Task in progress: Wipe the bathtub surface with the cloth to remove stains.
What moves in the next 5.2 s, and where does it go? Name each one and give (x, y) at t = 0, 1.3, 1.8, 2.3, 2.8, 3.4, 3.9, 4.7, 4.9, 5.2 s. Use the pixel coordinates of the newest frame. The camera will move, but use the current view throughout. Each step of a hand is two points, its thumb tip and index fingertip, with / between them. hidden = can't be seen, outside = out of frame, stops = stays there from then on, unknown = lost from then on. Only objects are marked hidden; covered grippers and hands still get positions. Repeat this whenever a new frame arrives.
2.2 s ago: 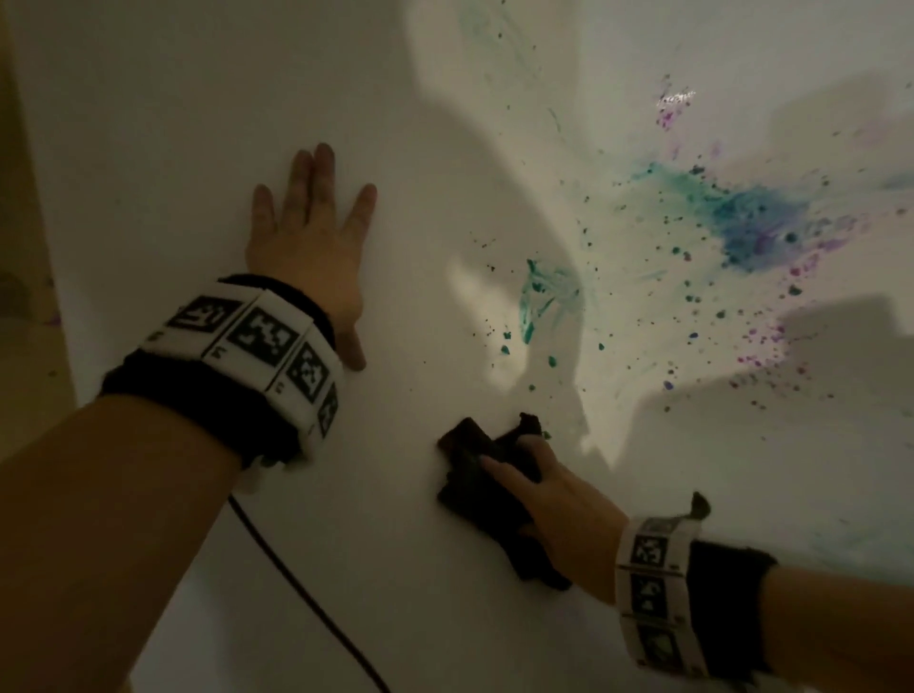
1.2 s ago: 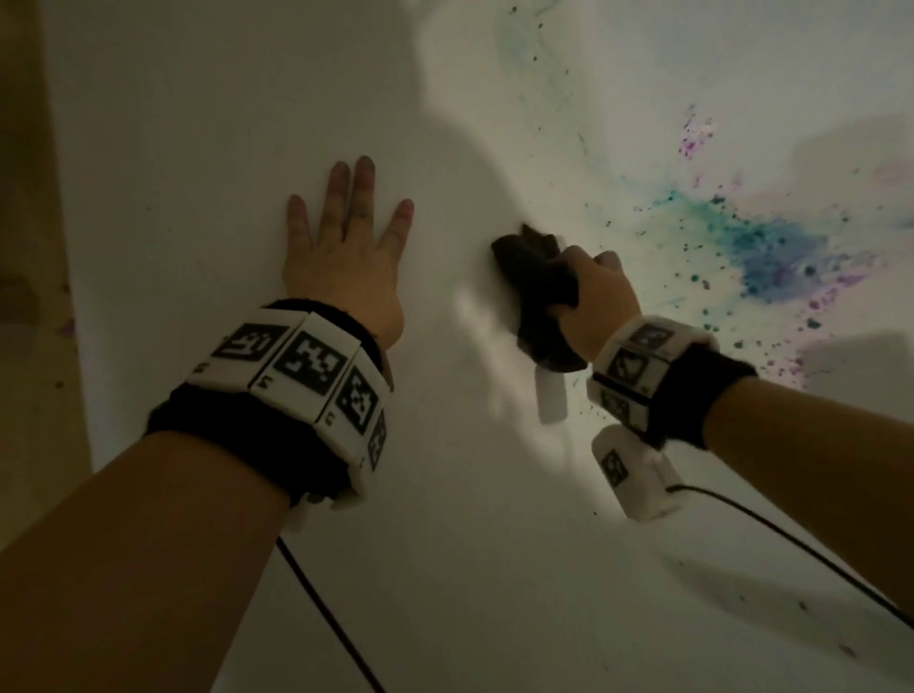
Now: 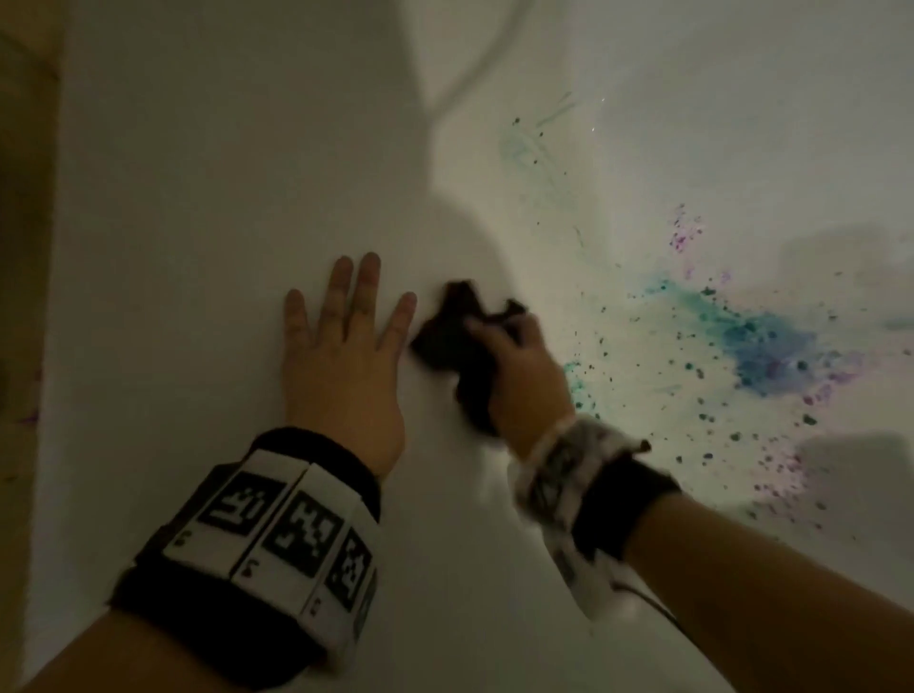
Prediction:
dark cleaning cloth: (468, 347) (500, 298) (519, 214) (559, 192) (572, 408) outside (602, 111) outside outside (620, 103)
left hand: (373, 430)/(407, 282) (420, 256)/(390, 106) (424, 247)/(395, 104) (426, 260)/(398, 110) (427, 258)/(406, 112) outside outside outside outside outside
right hand: (463, 354)/(459, 314) (506, 294)/(489, 270) (523, 252)/(515, 187) (566, 201)/(561, 160) (566, 404)/(557, 401) outside (601, 123)/(588, 118) outside (809, 0)/outside (625, 134)/(632, 78)

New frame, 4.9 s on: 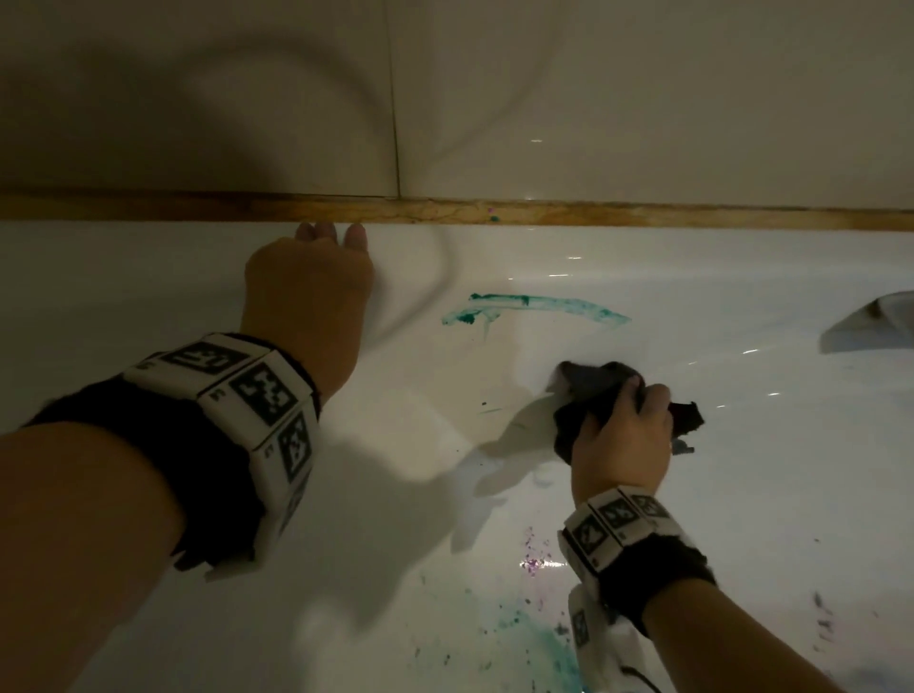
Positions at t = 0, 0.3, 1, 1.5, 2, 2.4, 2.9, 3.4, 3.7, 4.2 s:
dark cleaning cloth: (600, 400) (464, 448) (627, 327) (627, 308) (532, 347) (450, 403) (414, 367) (577, 329) (490, 385) (388, 587)
left hand: (344, 299)/(361, 207) (341, 306)/(350, 217) (352, 306)/(358, 207) (353, 303)/(357, 203) (343, 304)/(349, 215) (344, 304)/(347, 213) (345, 300)/(350, 216) (344, 297)/(341, 215) unknown
right hand: (599, 417)/(633, 385) (467, 479)/(475, 428) (626, 361)/(651, 320) (631, 336)/(648, 295) (539, 366)/(546, 341) (461, 430)/(449, 383) (426, 394)/(412, 375) (584, 363)/(583, 334) (500, 410)/(502, 376) (406, 561)/(381, 526)

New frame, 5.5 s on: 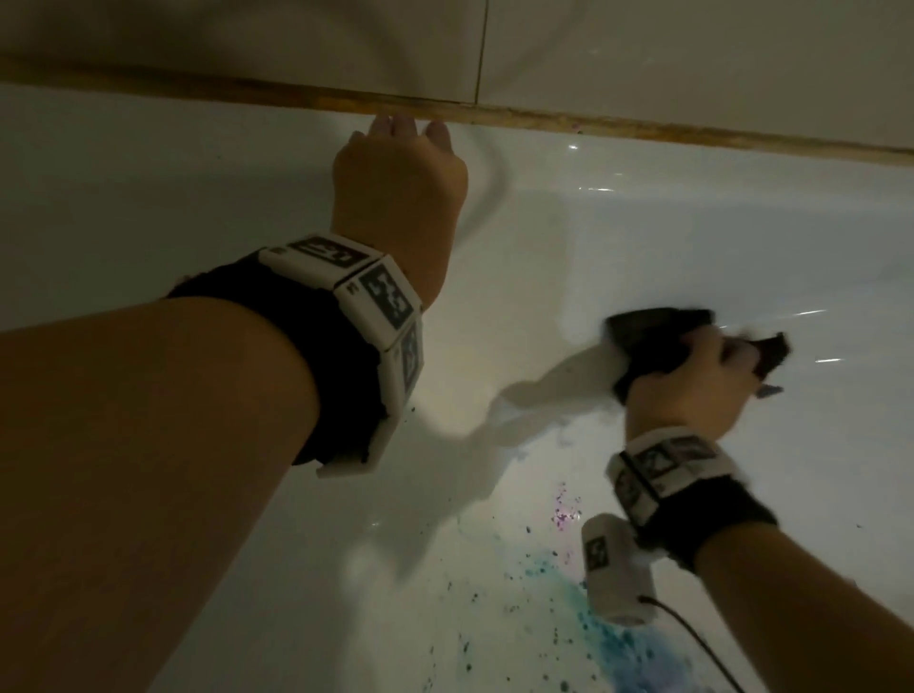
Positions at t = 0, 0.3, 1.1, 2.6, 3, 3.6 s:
dark cleaning cloth: (668, 343) (461, 398) (363, 591) (376, 534) (445, 587) (257, 554)
left hand: (418, 283)/(413, 208) (395, 240)/(414, 217) (405, 234)/(419, 228) (325, 656)/(337, 521) (314, 655)/(326, 531) outside/(111, 505)
right hand: (679, 368)/(699, 335) (450, 427)/(450, 373) (356, 604)/(334, 554) (380, 565)/(387, 482) (443, 582)/(448, 542) (250, 625)/(260, 500)

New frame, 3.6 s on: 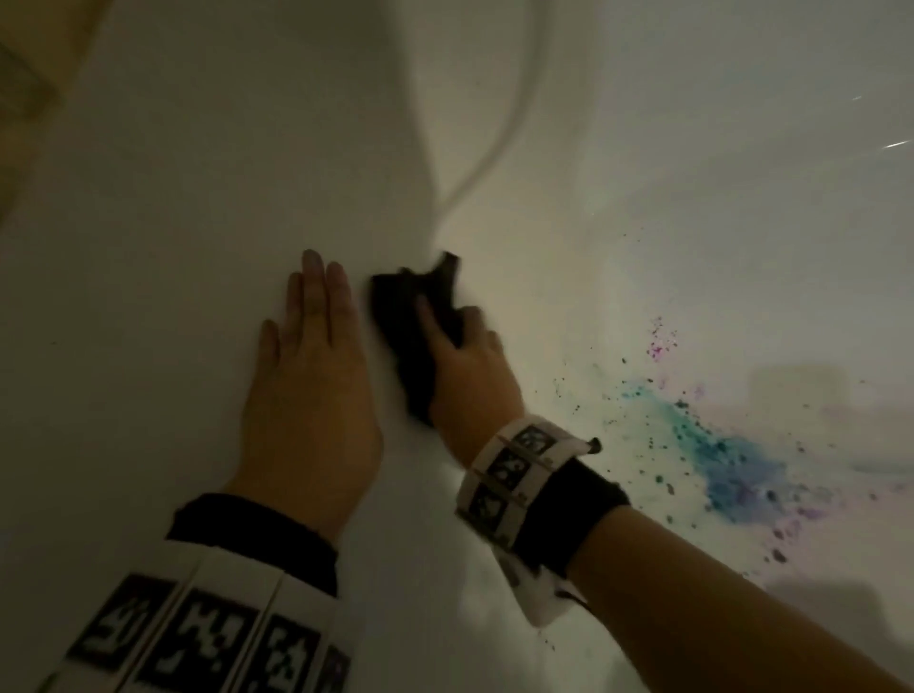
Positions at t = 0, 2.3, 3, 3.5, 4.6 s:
dark cleaning cloth: (416, 329) (555, 473) (521, 585) outside outside
left hand: (349, 390)/(331, 255) (459, 428)/(473, 334) (472, 552)/(479, 459) (473, 546)/(480, 458) outside
right hand: (418, 378)/(413, 289) (538, 502)/(525, 456) (513, 594)/(519, 569) outside/(470, 661) outside

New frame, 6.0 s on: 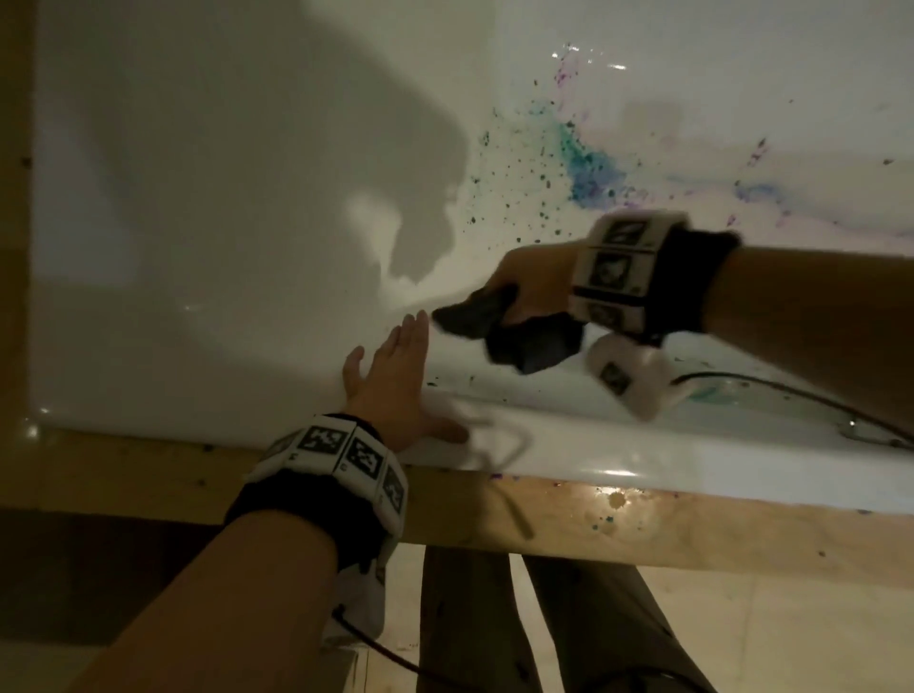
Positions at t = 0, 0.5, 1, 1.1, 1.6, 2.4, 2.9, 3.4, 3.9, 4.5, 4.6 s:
dark cleaning cloth: (514, 332) (505, 378) (471, 386) (462, 374) (607, 318) (777, 342) (719, 398) (546, 313) (489, 341) (460, 337) (456, 320)
left hand: (473, 429)/(423, 309) (476, 434)/(421, 303) (478, 434)/(397, 290) (476, 435)/(396, 289) (480, 441)/(409, 298) (499, 389)/(435, 362) (489, 371)/(444, 362) (436, 325)/(430, 274) (386, 295)/(398, 227) (398, 289)/(407, 224) (402, 288)/(410, 225)
right hand: (484, 325)/(488, 339) (489, 367)/(477, 371) (447, 368)/(436, 366) (430, 364)/(431, 368) (593, 311)/(565, 308) (774, 340)/(704, 334) (710, 382)/(672, 401) (536, 318)/(528, 315) (477, 329)/(476, 338) (459, 324)/(440, 322) (455, 305)/(442, 300)

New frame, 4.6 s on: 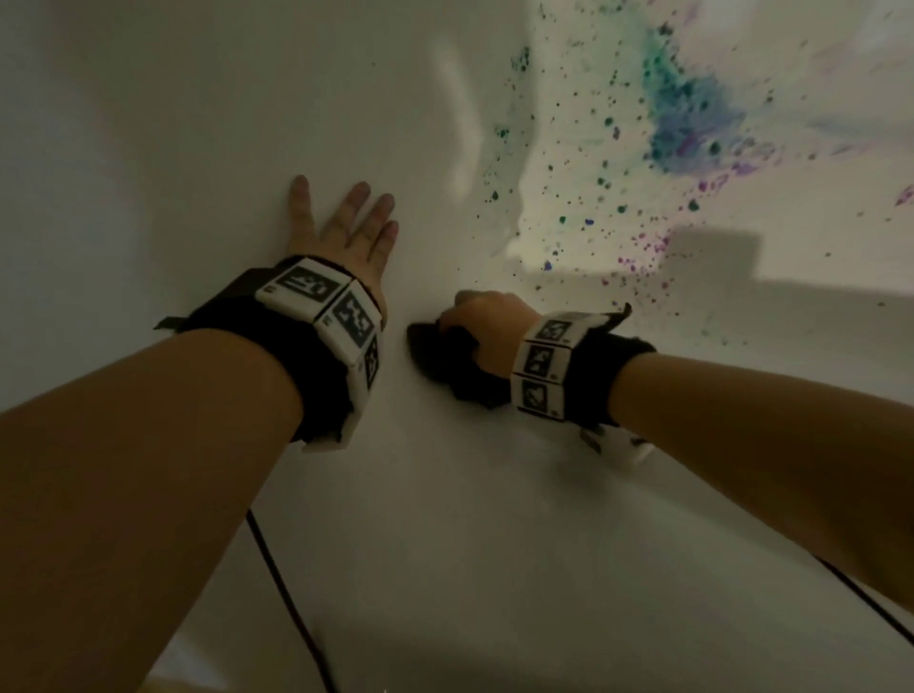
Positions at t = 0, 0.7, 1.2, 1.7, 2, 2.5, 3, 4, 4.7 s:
dark cleaning cloth: (454, 363) (513, 359) (504, 297) (523, 234) (425, 195) (539, 184) (457, 137) (525, 154) outside
left hand: (367, 329)/(386, 223) (403, 247)/(425, 115) (420, 195)/(427, 52) (428, 188)/(444, 47) outside (431, 132)/outside (424, 81)/outside (447, 103)/outside outside
right hand: (453, 344)/(436, 329) (511, 340)/(488, 327) (502, 292)/(494, 254) (524, 203)/(531, 204) (433, 187)/(428, 148) (543, 157)/(547, 151) (447, 117)/(454, 86) (540, 171)/(507, 148) outside

